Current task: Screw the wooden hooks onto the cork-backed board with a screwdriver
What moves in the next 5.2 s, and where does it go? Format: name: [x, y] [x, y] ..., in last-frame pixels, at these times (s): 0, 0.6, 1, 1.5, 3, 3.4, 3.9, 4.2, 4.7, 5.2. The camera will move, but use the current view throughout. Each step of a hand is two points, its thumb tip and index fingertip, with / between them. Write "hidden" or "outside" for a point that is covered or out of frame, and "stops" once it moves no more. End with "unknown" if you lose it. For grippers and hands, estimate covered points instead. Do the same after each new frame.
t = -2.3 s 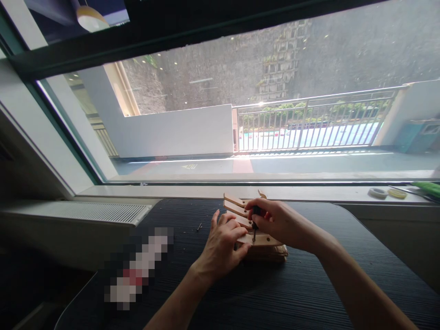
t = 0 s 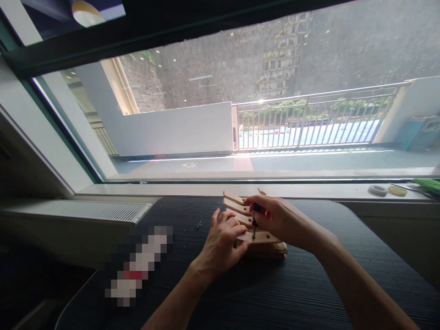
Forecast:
right hand: [253, 212]/[244, 206] [246, 210]/[243, 208] [252, 208]/[247, 204] [253, 210]/[243, 204] [253, 212]/[241, 206] [253, 207]/[255, 211] [253, 213]/[242, 206] [253, 210]/[255, 212] [255, 214]/[243, 206] [251, 209]/[253, 209]

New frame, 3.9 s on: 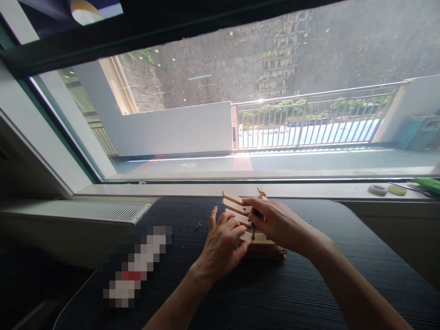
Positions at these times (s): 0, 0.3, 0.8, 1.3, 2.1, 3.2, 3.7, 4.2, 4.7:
right hand: [253, 213]/[241, 206] [253, 210]/[255, 212] [254, 214]/[243, 206] [251, 209]/[253, 209] [251, 206]/[254, 208] [250, 210]/[249, 211] [255, 214]/[252, 211] [254, 216]/[254, 216] [252, 214]/[262, 217]

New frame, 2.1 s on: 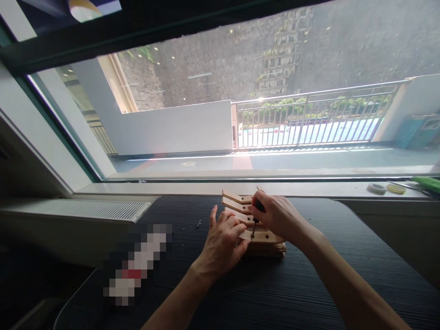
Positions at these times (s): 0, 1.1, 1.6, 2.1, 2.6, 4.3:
right hand: [250, 205]/[254, 207] [250, 209]/[249, 209] [255, 212]/[251, 209] [253, 214]/[253, 214] [251, 213]/[261, 216] [253, 226]/[253, 230]

